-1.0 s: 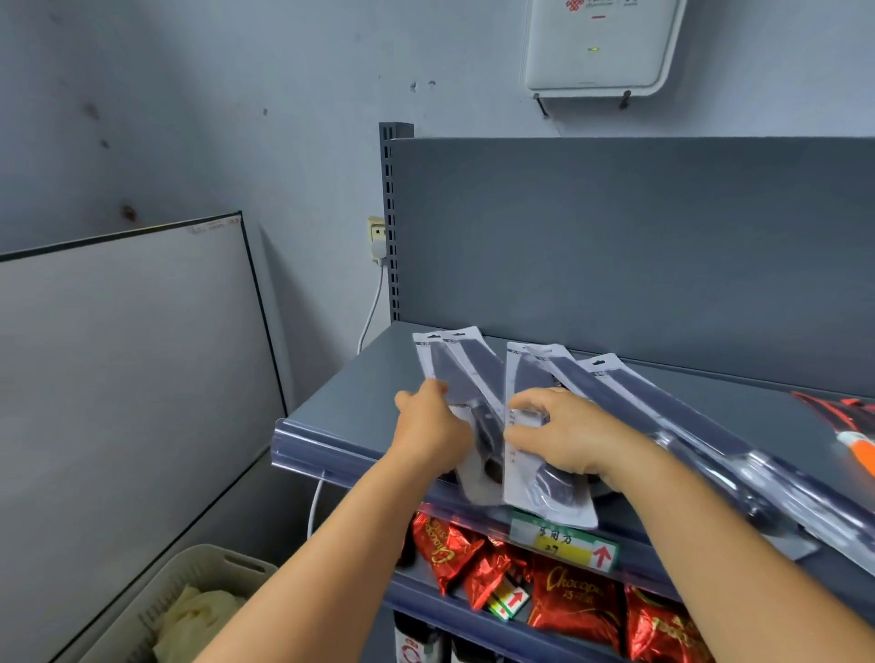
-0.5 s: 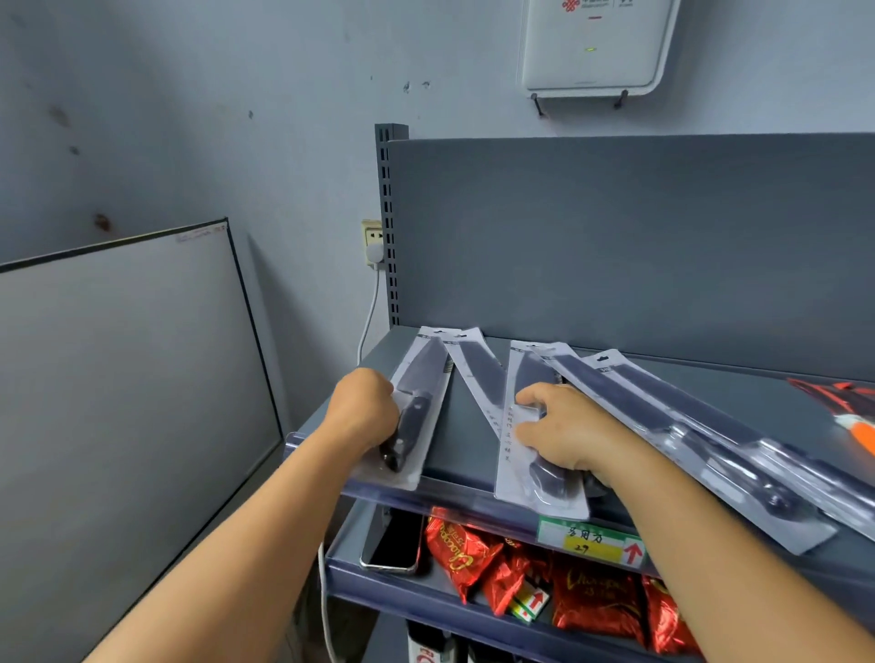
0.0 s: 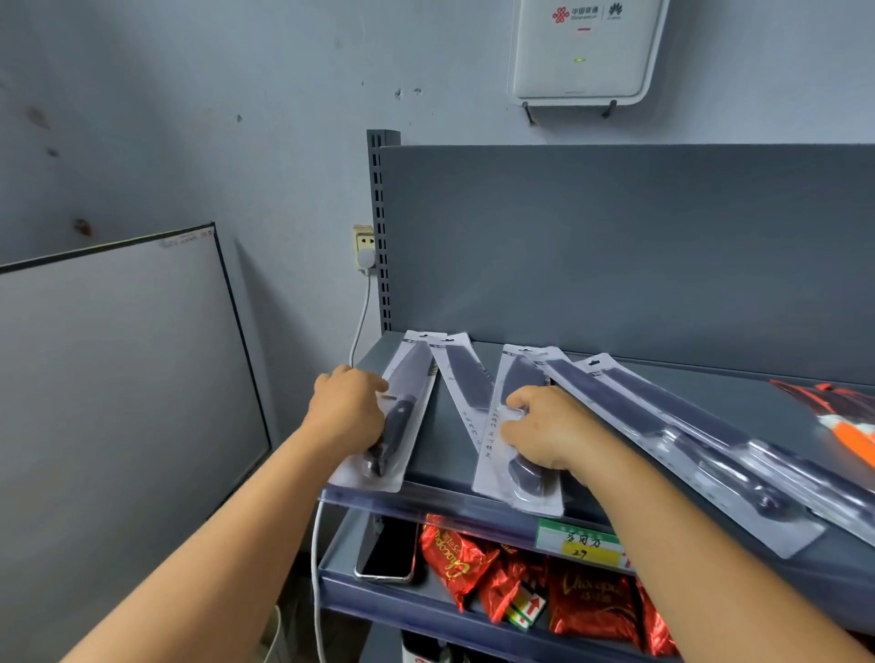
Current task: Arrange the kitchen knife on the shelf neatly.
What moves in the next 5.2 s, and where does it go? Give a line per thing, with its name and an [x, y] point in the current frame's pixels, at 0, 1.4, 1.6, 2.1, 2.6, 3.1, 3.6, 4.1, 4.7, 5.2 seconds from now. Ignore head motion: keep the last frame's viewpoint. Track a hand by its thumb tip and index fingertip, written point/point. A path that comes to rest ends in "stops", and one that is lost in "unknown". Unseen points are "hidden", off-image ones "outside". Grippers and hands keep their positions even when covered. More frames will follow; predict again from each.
packaged black-handled kitchen knife: [476, 395] [473, 407] [471, 406] [459, 410] stops
packaged black-handled kitchen knife: [664, 437] [664, 437] [664, 437] [664, 437] [664, 437] [674, 439] [657, 434] [674, 433] [625, 440] [633, 443]
packaged black-handled kitchen knife: [738, 442] [738, 442] [738, 442] [738, 442] [738, 442] [738, 437] [757, 451] [792, 452] [727, 456] [721, 455]
left hand: [362, 402]/[387, 381] [469, 429]/[476, 423] [516, 444]/[501, 450] [569, 476]/[565, 437] [610, 525]/[571, 430] [772, 519]/[701, 458] [725, 472]/[666, 420] [704, 455]/[681, 432] [631, 463]/[632, 473] [698, 483]/[673, 473]
right hand: [512, 421]/[506, 394] [552, 439]/[539, 432] [547, 436]/[546, 416] [559, 413]/[566, 387] [643, 467]/[628, 434] [777, 460]/[760, 441] [813, 487]/[790, 469] [816, 478]/[801, 476] [741, 483]/[734, 478] [740, 485]/[718, 449]

